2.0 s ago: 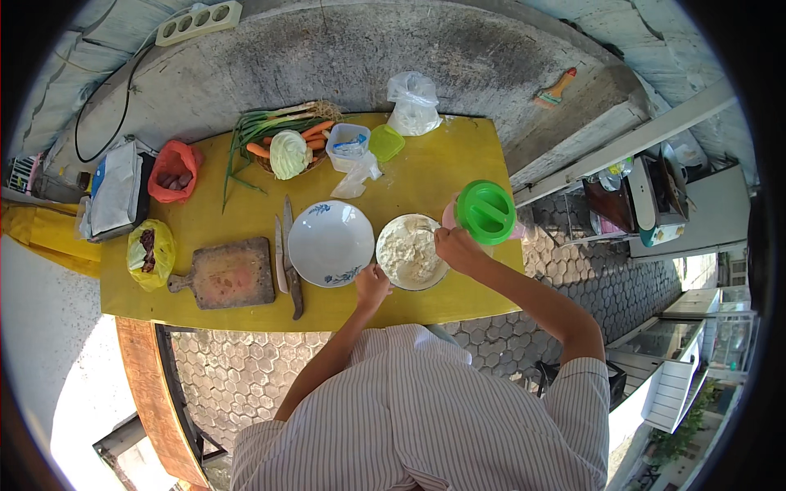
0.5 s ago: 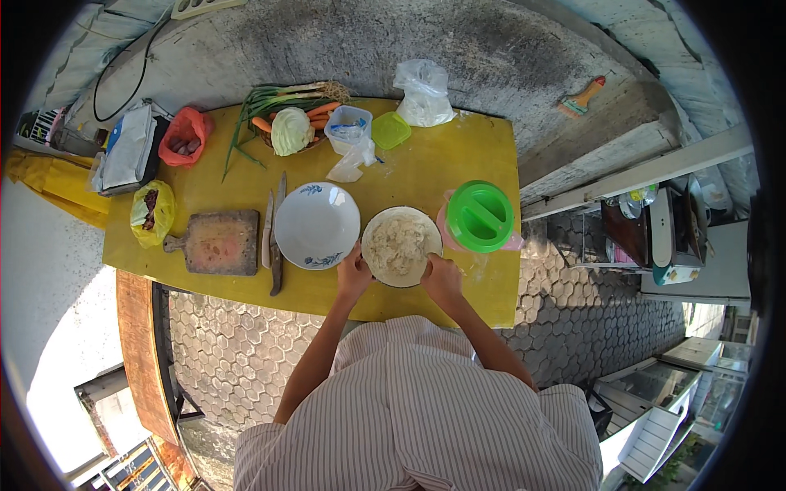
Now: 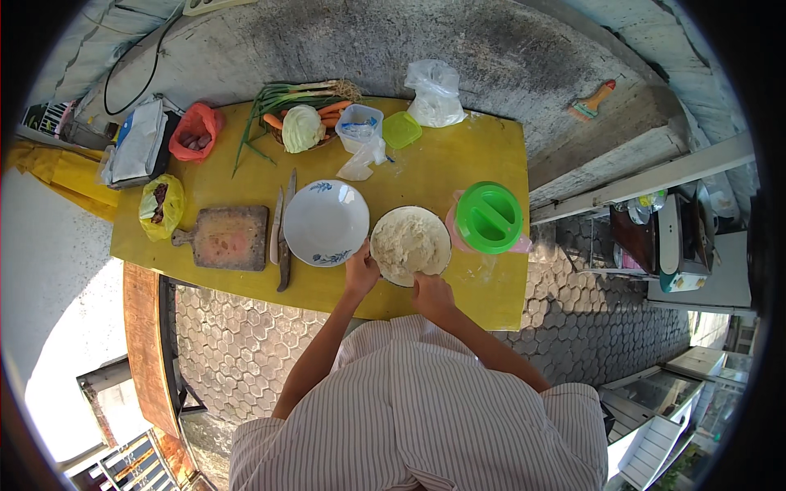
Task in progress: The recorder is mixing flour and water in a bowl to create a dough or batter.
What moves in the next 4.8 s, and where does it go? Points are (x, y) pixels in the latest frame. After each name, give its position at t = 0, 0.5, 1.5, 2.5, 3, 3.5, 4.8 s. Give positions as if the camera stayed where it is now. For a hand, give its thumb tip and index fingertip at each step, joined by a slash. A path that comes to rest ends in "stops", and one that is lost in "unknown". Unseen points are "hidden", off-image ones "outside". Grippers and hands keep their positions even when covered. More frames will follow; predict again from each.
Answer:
metal spoon: (411, 270) (427, 269) (420, 275) (418, 276) (426, 255) (442, 254) (407, 281)
right hand: (423, 278)/(425, 279) (431, 280)/(434, 282) (424, 279)/(427, 283) (427, 285)/(430, 288) (446, 278)/(447, 273) (453, 281)/(455, 277) (420, 286)/(422, 290)

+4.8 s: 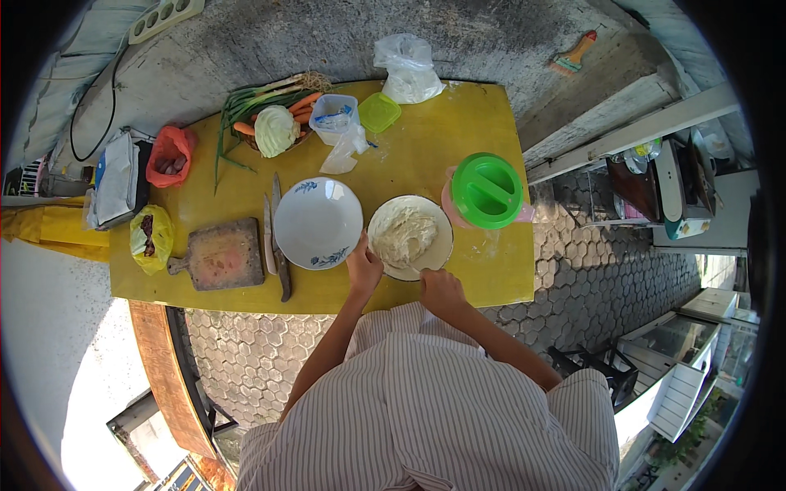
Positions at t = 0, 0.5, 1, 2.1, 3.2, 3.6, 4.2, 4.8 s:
metal spoon: (413, 268) (431, 239) (427, 257) (415, 218) (439, 221) (440, 221) (444, 271) (426, 279)
left hand: (363, 247)/(364, 227) (374, 252)/(378, 239) (372, 260)/(377, 250) (373, 252)/(379, 230) (375, 245)/(381, 225) (374, 245)/(380, 226) (376, 245)/(377, 226) (372, 245)/(374, 222)
right hand: (427, 271)/(430, 274) (433, 259)/(435, 262) (433, 269)/(436, 273) (443, 214)/(444, 216) (463, 236)/(462, 227) (463, 238)/(461, 231) (466, 291)/(465, 288) (443, 288)/(446, 289)

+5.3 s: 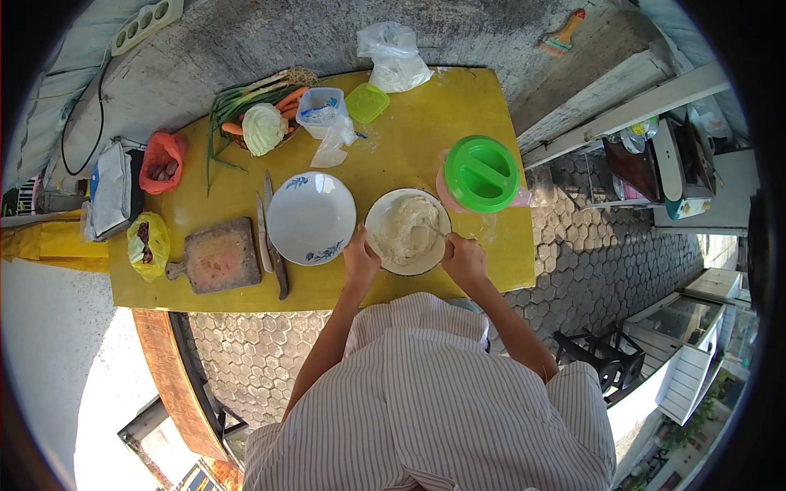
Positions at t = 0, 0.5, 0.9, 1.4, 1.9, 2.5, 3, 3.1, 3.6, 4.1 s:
metal spoon: (434, 230) (417, 243) (420, 256) stops
pink pitcher with green lid: (478, 176) (478, 176) (479, 175) (486, 191) (476, 203) (469, 204) stops
right hand: (442, 248)/(445, 250) (426, 254)/(434, 262) (510, 166)/(523, 180) (511, 179)/(527, 202) (496, 189)/(523, 200) (483, 187)/(515, 196) (478, 190)/(488, 174) (478, 191)/(495, 183) (482, 189)/(502, 186) (480, 188)/(497, 180)

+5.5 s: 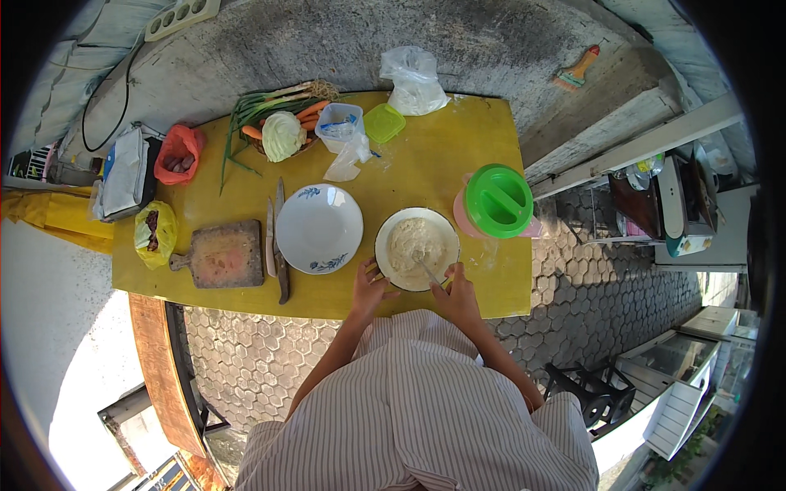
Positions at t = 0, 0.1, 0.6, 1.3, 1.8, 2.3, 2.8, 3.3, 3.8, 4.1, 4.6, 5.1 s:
metal spoon: (427, 270) (425, 267) (449, 239) (438, 256) (433, 247) (419, 256) (428, 275) (448, 251) (442, 246) (451, 240) (426, 248) (445, 253)
left hand: (386, 278)/(376, 259) (384, 275)/(374, 256) (384, 273)/(375, 250) (384, 275)/(378, 244) stops
right hand: (432, 283)/(447, 278) (427, 277)/(438, 272) (459, 268)/(460, 261) (446, 276)/(447, 274) (442, 266)/(446, 270) (429, 268)/(433, 272) (437, 279)/(443, 282) (455, 267)/(458, 270) (462, 267)/(462, 261) (467, 260)/(468, 257) (438, 259)/(440, 266) (445, 268)/(448, 275)

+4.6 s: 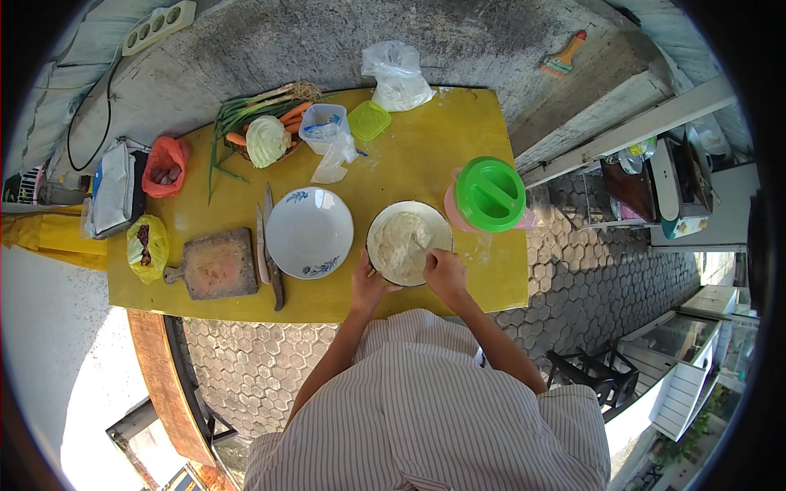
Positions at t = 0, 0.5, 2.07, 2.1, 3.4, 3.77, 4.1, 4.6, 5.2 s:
metal spoon: (420, 245) (440, 250) (424, 259) (430, 247) (419, 258) (431, 238) (414, 257) (422, 241) (407, 263)

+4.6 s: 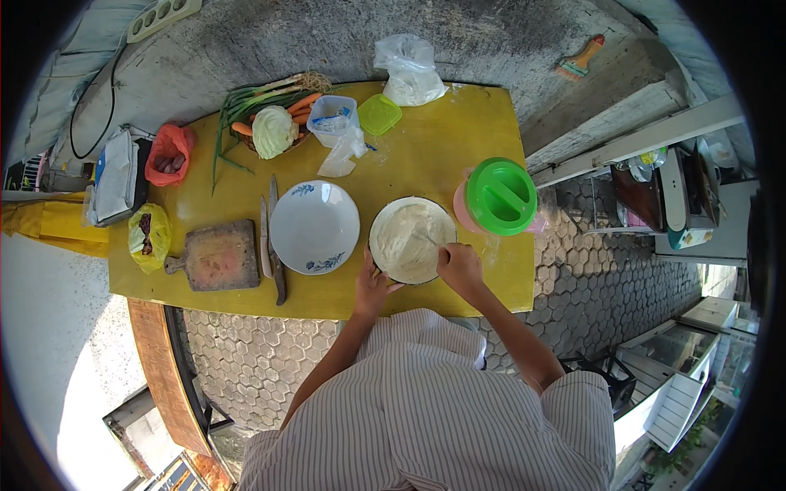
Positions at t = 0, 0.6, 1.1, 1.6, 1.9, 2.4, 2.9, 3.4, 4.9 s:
metal spoon: (429, 241) (412, 262) (424, 244) (435, 234) (433, 239) (438, 235) (427, 256) (411, 269) (423, 252)
right hand: (441, 254)/(448, 262) (433, 261)/(438, 270) (435, 257)/(441, 265) (437, 254)/(445, 264) (439, 254)/(447, 264) (440, 252)/(449, 262) (438, 263)/(448, 272) (429, 265)/(441, 274) (434, 258)/(442, 268)

